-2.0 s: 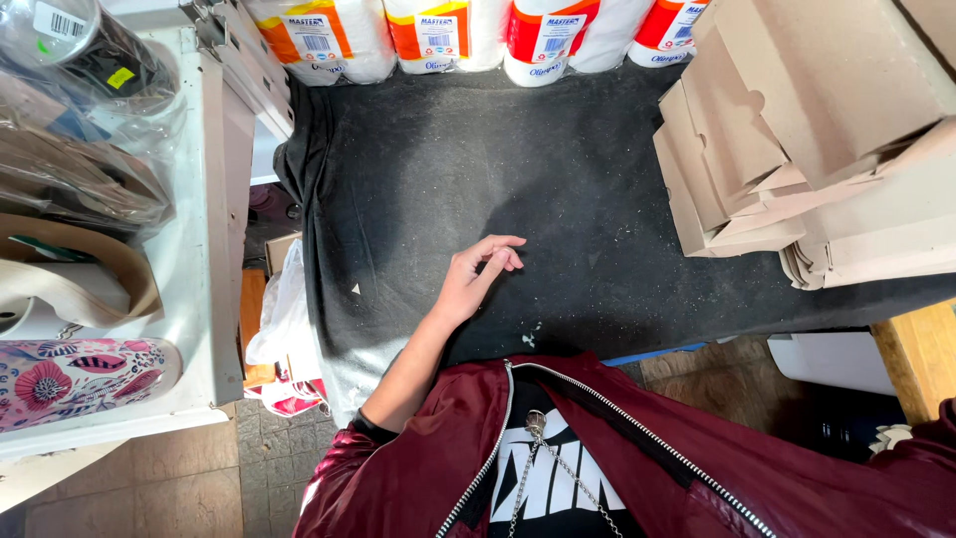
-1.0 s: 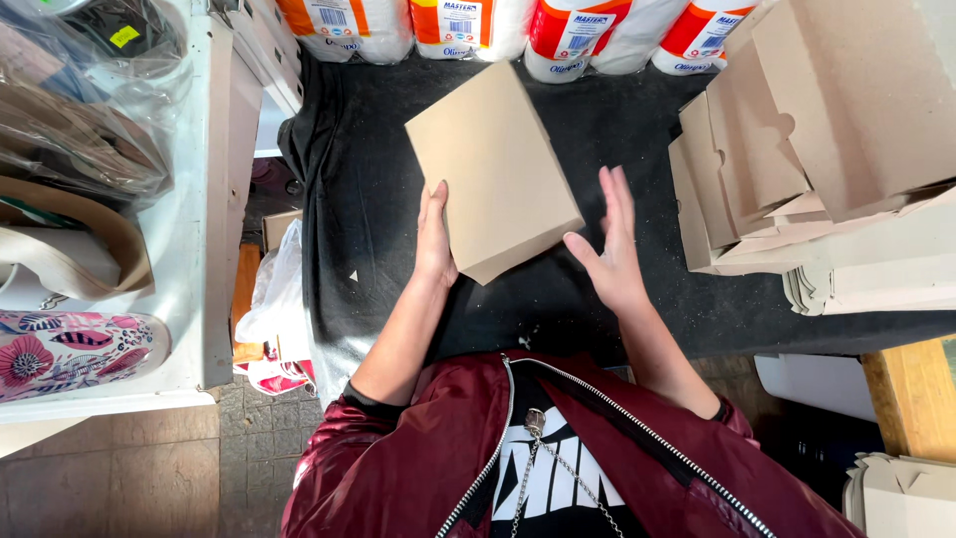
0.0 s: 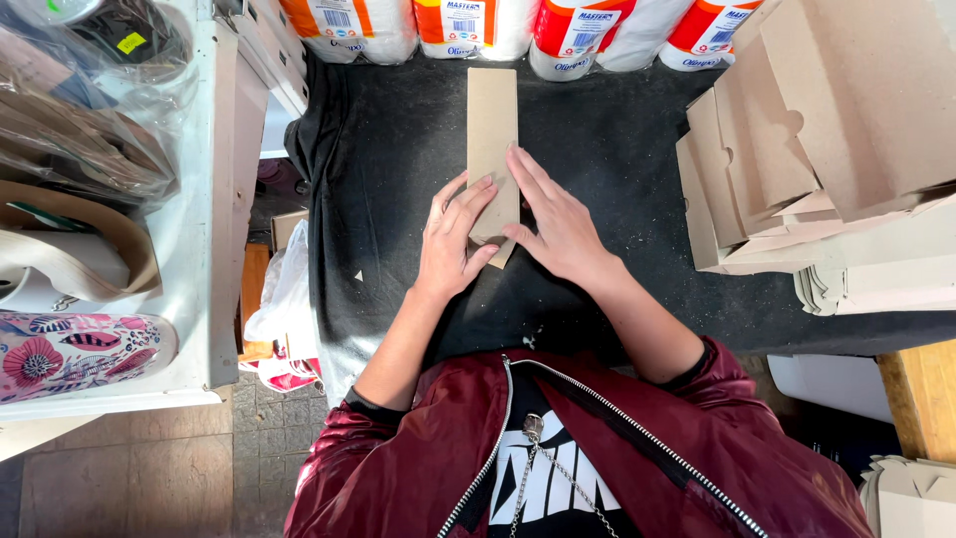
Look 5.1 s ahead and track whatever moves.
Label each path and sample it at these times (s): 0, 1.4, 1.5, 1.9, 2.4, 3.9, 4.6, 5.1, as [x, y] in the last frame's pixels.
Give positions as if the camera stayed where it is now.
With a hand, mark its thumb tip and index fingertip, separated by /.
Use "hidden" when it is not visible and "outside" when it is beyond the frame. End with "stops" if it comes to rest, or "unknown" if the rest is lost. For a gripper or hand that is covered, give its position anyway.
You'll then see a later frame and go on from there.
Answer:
brown cardboard clamshell box: [493, 161] [461, 175] [462, 175] [461, 174] [464, 176] [462, 174] [457, 177] [519, 175]
left hand: [501, 249]/[494, 187] [339, 239]/[321, 214] [400, 249]/[367, 220] [532, 244]/[538, 229] [541, 239]/[539, 241] [489, 260]/[499, 247] [475, 252]/[483, 247] [473, 256]/[467, 248]
right hand: [496, 232]/[507, 154] [564, 222]/[578, 166] [565, 223]/[577, 168] [575, 226]/[573, 206] [559, 242]/[559, 241] [550, 263]/[543, 263] [516, 240]/[535, 242] [590, 232]/[611, 238]

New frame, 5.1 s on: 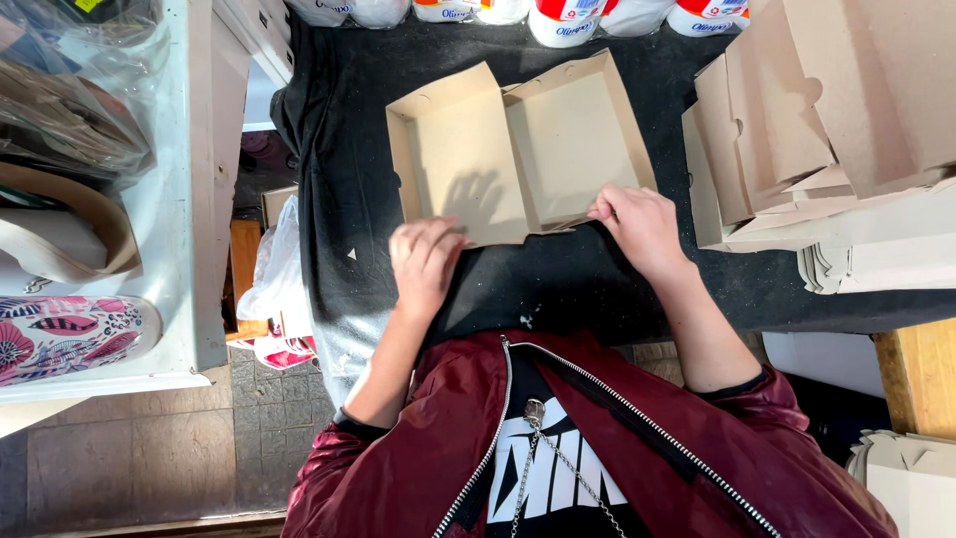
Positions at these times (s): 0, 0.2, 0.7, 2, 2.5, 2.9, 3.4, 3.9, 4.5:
brown cardboard clamshell box: [515, 152] [521, 155] [518, 153] [508, 180] [487, 138] [430, 150] [431, 153] [432, 152] [480, 134]
left hand: [467, 237]/[461, 229] [449, 239]/[434, 239] [438, 242]/[439, 237] [417, 220]/[362, 141] [430, 187]/[406, 174] [495, 195]/[506, 182] [518, 201]/[515, 205] [519, 199]/[512, 203] [496, 203]/[505, 194]
right hand: [589, 212]/[610, 218] [551, 256]/[557, 201] [487, 233]/[472, 228] [598, 200]/[598, 204] [716, 130]/[713, 106] [538, 223]/[558, 176] [547, 211]/[549, 206] [551, 210]/[559, 211] [626, 214]/[621, 213]

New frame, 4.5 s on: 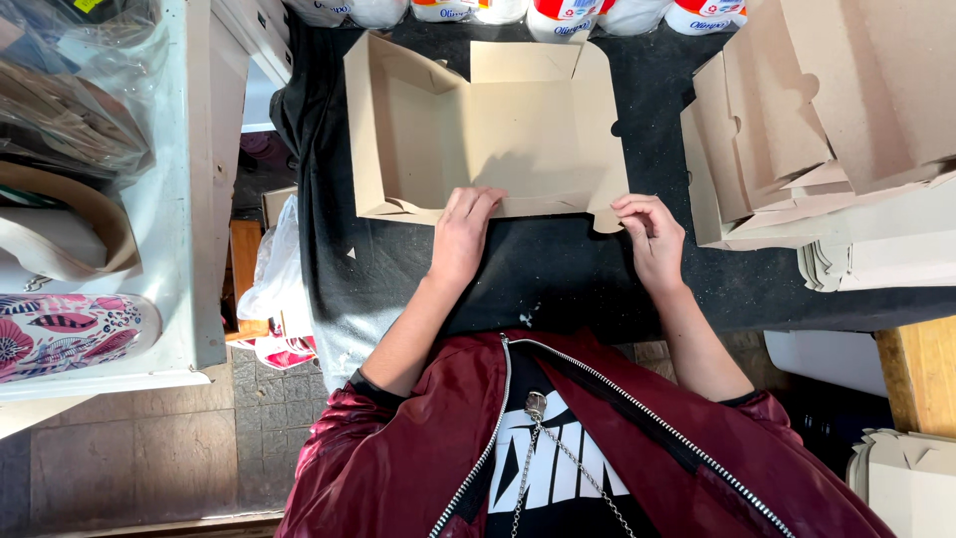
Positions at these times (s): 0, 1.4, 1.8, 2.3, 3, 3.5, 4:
brown cardboard clamshell box: [478, 134] [516, 134] [526, 131] [533, 132] [535, 131] [522, 148] [523, 155]
left hand: [495, 203]/[503, 194] [487, 212]/[483, 214] [484, 211]/[480, 213] [440, 218]/[442, 220] [439, 227]/[443, 227] [413, 236]/[390, 198] [406, 270]/[398, 263]
right hand: [624, 213]/[620, 212] [503, 217]/[510, 216] [526, 215]/[531, 210] [519, 228]/[515, 231] [482, 221]/[467, 228] [513, 229]/[535, 262] [700, 170]/[736, 157]

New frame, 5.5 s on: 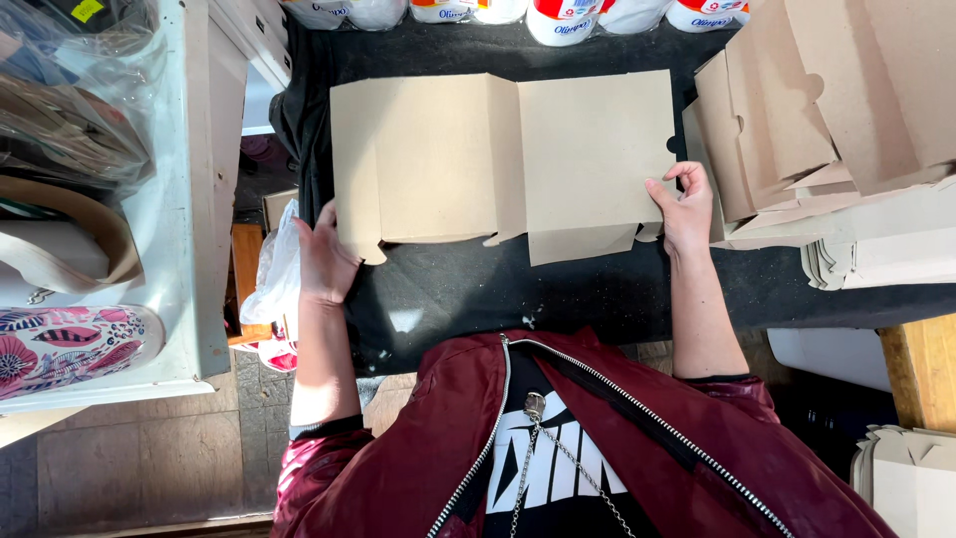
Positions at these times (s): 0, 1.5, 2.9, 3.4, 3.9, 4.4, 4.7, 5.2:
brown cardboard clamshell box: [508, 161] [517, 160] [529, 145] [518, 143] [515, 163] [520, 181] [517, 179] [511, 174]
left hand: [293, 207]/[345, 194] [518, 250]/[540, 203] [383, 94]/[356, 73] [383, 51]/[390, 39] [395, 97]/[385, 93] [392, 131]/[359, 92] [371, 203]/[320, 172] [384, 233]/[353, 200]
right hand: [654, 178]/[677, 175] [677, 190]/[659, 180] [736, 180]/[683, 169] [674, 54]/[606, 57] [677, 31]/[598, 44] [640, 159]/[676, 119] [644, 215]/[691, 168] [634, 205]/[680, 159]

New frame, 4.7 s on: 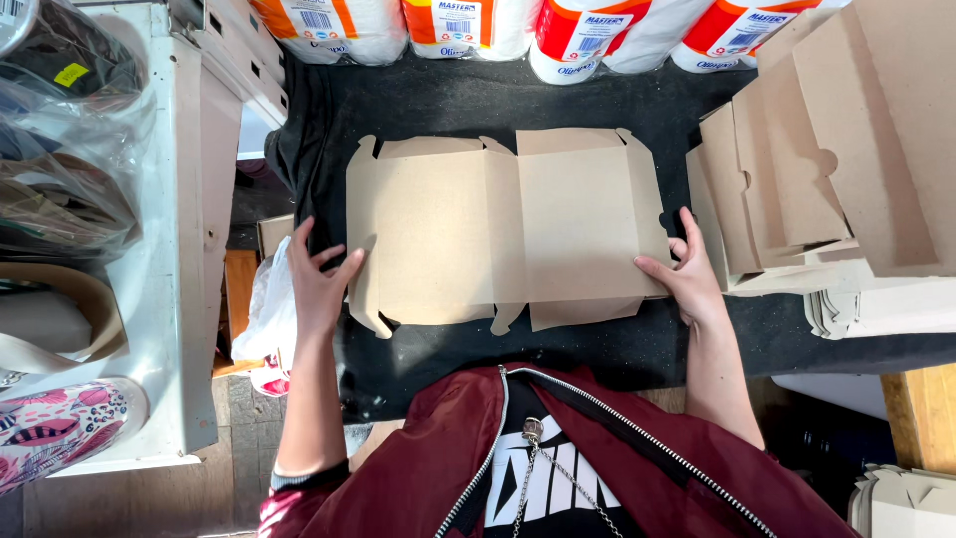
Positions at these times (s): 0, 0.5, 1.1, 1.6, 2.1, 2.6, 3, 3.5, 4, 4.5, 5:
brown cardboard clamshell box: [511, 227] [504, 224] [505, 219] [514, 219] [511, 213] [508, 218] [508, 217] [499, 211] stops
left hand: [361, 253]/[310, 220] [374, 281]/[343, 248] [476, 274]/[473, 227] [390, 153]/[344, 116] [374, 117]/[336, 118] [387, 134]/[370, 105] [374, 148]/[366, 107] [523, 257]/[498, 192] [533, 276]/[525, 223] stops
right hand: [640, 262]/[687, 214] [630, 252]/[676, 206] [635, 240]/[674, 194] [632, 242]/[680, 200] [461, 119]/[487, 92] [446, 125]/[468, 103] [461, 120]/[471, 109] [491, 130]/[484, 98] [651, 199]/[678, 179] [623, 145]/[641, 100] [572, 227]/[592, 192]

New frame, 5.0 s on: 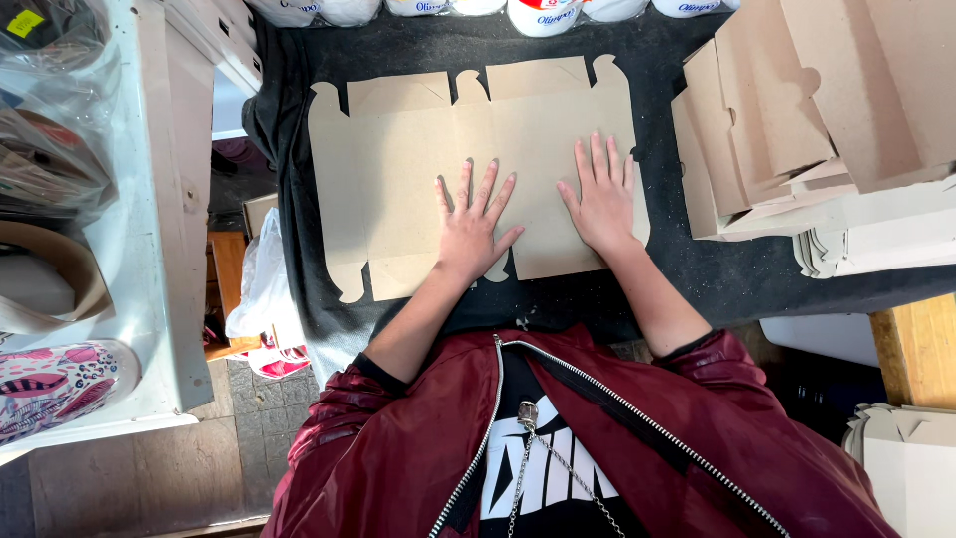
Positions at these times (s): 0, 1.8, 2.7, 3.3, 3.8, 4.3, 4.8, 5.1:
brown cardboard clamshell box: [923, 57] [910, 82] [508, 150] [480, 154] [454, 156] [450, 151] [431, 152] [426, 141]
left hand: [523, 228]/[514, 176] [462, 257]/[420, 194] [453, 184]/[432, 143] [508, 258]/[505, 213] [445, 268]/[416, 217] [317, 231]/[309, 202] [293, 238]/[281, 212] [483, 292]/[483, 265]
right hand: [559, 181]/[577, 145] [824, 195]/[850, 164] [551, 211]/[588, 135] [504, 231]/[511, 156] [512, 248]/[525, 153] [579, 196]/[591, 139] [558, 198]/[563, 151] [545, 204]/[551, 154]

